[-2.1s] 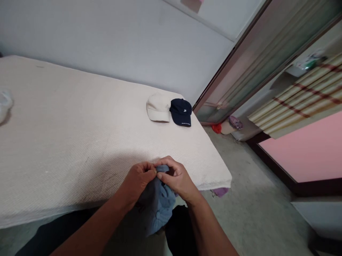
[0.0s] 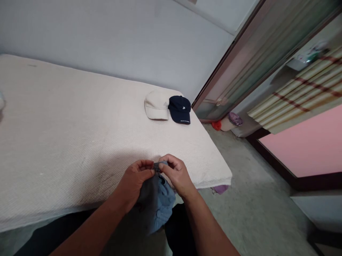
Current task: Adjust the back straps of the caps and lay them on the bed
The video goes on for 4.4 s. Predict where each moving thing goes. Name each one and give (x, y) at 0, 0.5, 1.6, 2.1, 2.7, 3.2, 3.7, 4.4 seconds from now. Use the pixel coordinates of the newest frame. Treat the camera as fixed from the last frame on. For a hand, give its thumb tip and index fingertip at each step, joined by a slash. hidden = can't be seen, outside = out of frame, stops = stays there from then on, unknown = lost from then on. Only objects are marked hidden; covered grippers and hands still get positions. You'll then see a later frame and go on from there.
grey baseball cap with lettering: (154, 201) (156, 204) (154, 202) (154, 202) (154, 205) (155, 205) (155, 206) (148, 212)
left hand: (157, 170)/(154, 165) (159, 171)/(154, 170) (157, 171)/(155, 175) (157, 172)/(154, 176) (156, 180)/(150, 184) (155, 180)/(150, 184) (143, 178)/(149, 177) (146, 175)/(141, 182)
right hand: (159, 164)/(160, 166) (162, 163)/(163, 167) (161, 168)/(163, 174) (158, 170)/(161, 173) (157, 184)/(156, 175) (160, 182)/(158, 174) (159, 179)/(159, 173) (151, 185)/(147, 176)

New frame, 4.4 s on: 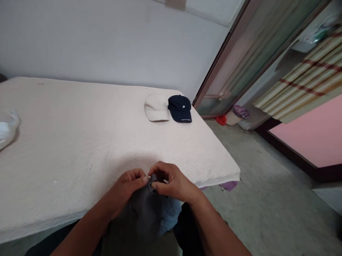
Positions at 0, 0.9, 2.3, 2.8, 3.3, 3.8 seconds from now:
grey baseball cap with lettering: (153, 212) (144, 215) (140, 188) (122, 176) (138, 160) (129, 150)
left hand: (149, 176)/(145, 183) (134, 169)/(131, 177) (114, 172)/(121, 166) (89, 144)/(92, 142) (123, 151)/(127, 145) (113, 142)/(118, 136)
right hand: (154, 186)/(150, 178) (153, 173)/(154, 165) (156, 146)/(157, 148) (148, 162)/(143, 155) (158, 137)/(156, 129) (150, 146)/(144, 141)

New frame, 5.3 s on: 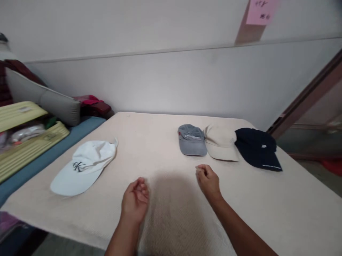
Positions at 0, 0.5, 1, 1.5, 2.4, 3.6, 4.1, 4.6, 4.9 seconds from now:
white CK baseball cap: (85, 165) (85, 165) (85, 165) (85, 165) (90, 162) (109, 148) (152, 144) (204, 186) (222, 215)
left hand: (141, 182)/(139, 180) (73, 197)/(69, 199) (72, 193)/(67, 195) (74, 190)/(70, 193) (80, 190)/(76, 191) (112, 169)/(109, 170) (148, 183)/(147, 177) (192, 226)/(192, 230) outside/(205, 248)

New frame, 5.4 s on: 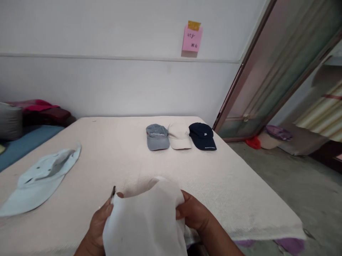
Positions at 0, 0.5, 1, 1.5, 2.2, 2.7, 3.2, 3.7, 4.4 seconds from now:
white CK baseball cap: (145, 219) (140, 239) (143, 241) (145, 245) (145, 241) (142, 245) (141, 249) stops
right hand: (175, 219)/(165, 202) (165, 216)/(155, 215) (156, 197)/(153, 203) (153, 186)/(150, 197) (157, 182)/(154, 188) (153, 195)/(156, 205) (151, 198)/(155, 208) (150, 203)/(154, 212) (149, 206)/(152, 215)

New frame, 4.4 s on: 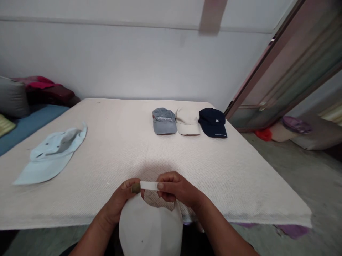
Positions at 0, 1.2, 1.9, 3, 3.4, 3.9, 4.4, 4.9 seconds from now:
white CK baseball cap: (151, 226) (155, 228) (154, 227) (156, 230) (157, 232) (157, 236) (157, 236) (158, 234)
left hand: (141, 189)/(140, 192) (147, 196)/(147, 192) (148, 192)/(148, 192) (155, 197)/(152, 192) (156, 198)/(155, 190) (156, 200)/(158, 191) (157, 203)/(161, 194) (154, 195)/(154, 188)
right hand: (158, 187)/(161, 195) (156, 193)/(160, 202) (160, 196)/(162, 200) (157, 194)/(161, 197) (158, 194)/(151, 187) (157, 199)/(150, 190) (156, 201)/(150, 193) (157, 199)/(152, 190)

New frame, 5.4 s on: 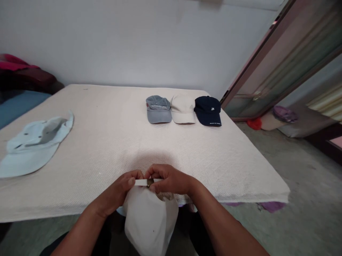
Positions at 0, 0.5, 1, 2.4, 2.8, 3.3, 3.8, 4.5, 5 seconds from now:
white CK baseball cap: (151, 218) (152, 217) (153, 217) (154, 206) (159, 190) (175, 182) (173, 170) (237, 150) (243, 151)
left hand: (141, 179)/(141, 184) (143, 186)/(138, 187) (145, 180)/(142, 186) (139, 166)/(143, 171) (137, 156)/(146, 158) (154, 162)/(157, 158) (153, 145)/(158, 139) (180, 163)/(185, 160) (173, 162)/(177, 160)
right hand: (151, 190)/(146, 180) (152, 178)/(149, 174) (151, 182)/(148, 177) (156, 169)/(153, 169) (182, 155)/(180, 158) (208, 146)/(205, 151) (217, 169)/(203, 156) (260, 155)/(258, 150) (262, 152)/(261, 149)

